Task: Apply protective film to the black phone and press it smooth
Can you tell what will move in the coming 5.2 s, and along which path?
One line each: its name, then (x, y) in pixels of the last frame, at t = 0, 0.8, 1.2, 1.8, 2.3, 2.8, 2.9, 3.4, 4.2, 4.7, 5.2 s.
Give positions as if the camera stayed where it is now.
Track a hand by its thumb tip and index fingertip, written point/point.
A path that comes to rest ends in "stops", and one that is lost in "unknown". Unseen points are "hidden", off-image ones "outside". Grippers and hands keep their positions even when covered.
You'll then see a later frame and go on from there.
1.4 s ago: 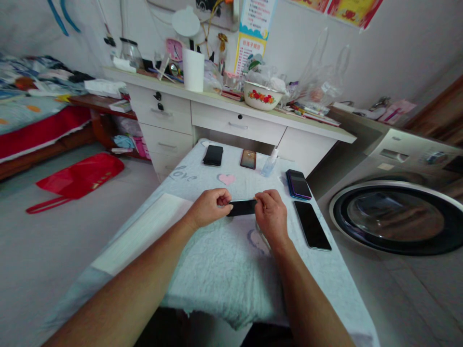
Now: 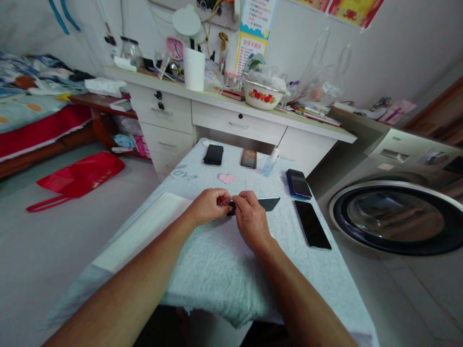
right hand: (238, 204)/(229, 202) (240, 205)/(230, 201) (240, 205)/(230, 202) (245, 204)/(236, 201) (254, 202)/(246, 199) (267, 200)/(260, 199) (270, 200)/(263, 198) (281, 198)/(275, 198) stops

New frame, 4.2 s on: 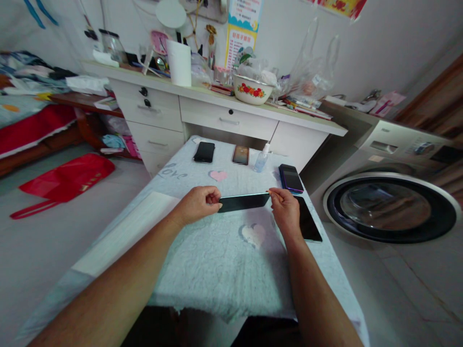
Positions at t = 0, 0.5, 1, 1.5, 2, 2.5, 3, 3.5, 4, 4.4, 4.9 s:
right hand: (272, 192)/(269, 192) (269, 195)/(267, 194) (268, 193)/(267, 193) (269, 191)/(267, 190) (267, 200)/(261, 198) (266, 200)/(260, 199) (269, 191)/(267, 190) (268, 195)/(264, 194) (266, 202)/(260, 202) (266, 197)/(262, 196) (268, 191)/(266, 190)

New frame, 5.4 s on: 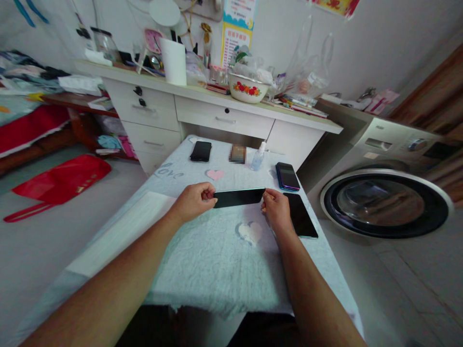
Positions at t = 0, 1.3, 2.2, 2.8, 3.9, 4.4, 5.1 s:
black phone with a silvery edge: (238, 198) (240, 200) (241, 199) (240, 198) (246, 191) (244, 188) (241, 189)
left hand: (216, 200)/(213, 199) (218, 201)/(215, 201) (218, 200)/(215, 199) (218, 200)/(215, 199) (222, 198)/(220, 199) (220, 197)/(219, 198) (223, 203)/(223, 200)
right hand: (263, 193)/(260, 191) (266, 189)/(264, 186) (267, 196)/(262, 194) (266, 201)/(259, 201) (279, 187)/(272, 183) (275, 185)/(268, 181) (268, 181)/(259, 174)

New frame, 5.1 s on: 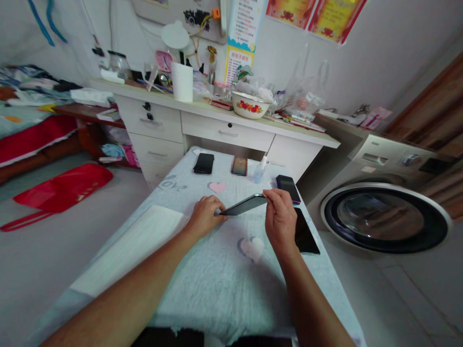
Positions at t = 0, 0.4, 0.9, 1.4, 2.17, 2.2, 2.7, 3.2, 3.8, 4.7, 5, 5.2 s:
black phone with a silvery edge: (244, 204) (238, 203) (233, 205) (229, 205) (231, 207) (231, 207) (228, 207) (230, 208) (233, 207) stops
left hand: (225, 217)/(225, 214) (227, 218)/(225, 206) (225, 207)/(226, 198) (223, 206)/(225, 204) (224, 207)/(225, 204) (224, 207)/(225, 204) (224, 208)/(225, 205) (224, 208)/(226, 205) (224, 208)/(226, 205) (224, 207)/(224, 205) (221, 206)/(221, 203) (219, 205)/(218, 203)
right hand: (271, 199)/(262, 191) (262, 195)/(251, 188) (250, 200)/(239, 193) (245, 207)/(233, 196) (249, 207)/(240, 196) (247, 208)/(238, 196) (241, 212)/(232, 197) (241, 213)/(233, 197) (249, 213)/(241, 196) (255, 210)/(250, 194) (256, 207)/(250, 195) (252, 205)/(246, 197)

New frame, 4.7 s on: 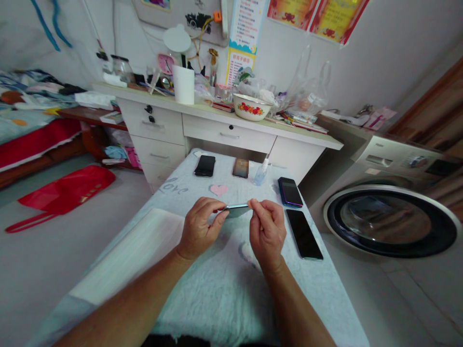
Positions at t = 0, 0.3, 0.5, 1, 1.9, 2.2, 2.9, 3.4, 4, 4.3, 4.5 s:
black phone with a silvery edge: (236, 209) (235, 209) (233, 208) (231, 208) (232, 207) (238, 207) (242, 218) stops
left hand: (225, 212)/(226, 209) (222, 210)/(222, 208) (220, 209)/(219, 207) (217, 208)/(217, 205) (218, 207)/(217, 203) (222, 209)/(221, 205) (227, 230)/(223, 230) (226, 224)/(226, 225) stops
right hand: (257, 215)/(251, 199) (257, 212)/(252, 199) (253, 210)/(248, 201) (250, 208)/(246, 200) (248, 209)/(243, 206) (257, 208)/(250, 207) (248, 211)/(243, 214) (244, 213)/(237, 212) (246, 216)/(237, 213) (241, 219)/(232, 213) (236, 221)/(225, 214)

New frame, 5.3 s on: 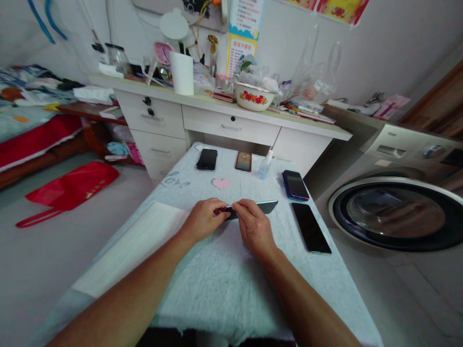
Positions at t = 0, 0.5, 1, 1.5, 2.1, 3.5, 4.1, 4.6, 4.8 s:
right hand: (241, 214)/(228, 205) (245, 213)/(233, 205) (240, 216)/(228, 206) (252, 212)/(242, 204) (243, 216)/(230, 206) (250, 211)/(239, 203) (242, 214)/(230, 206) (252, 210)/(242, 203) (245, 213)/(234, 205)

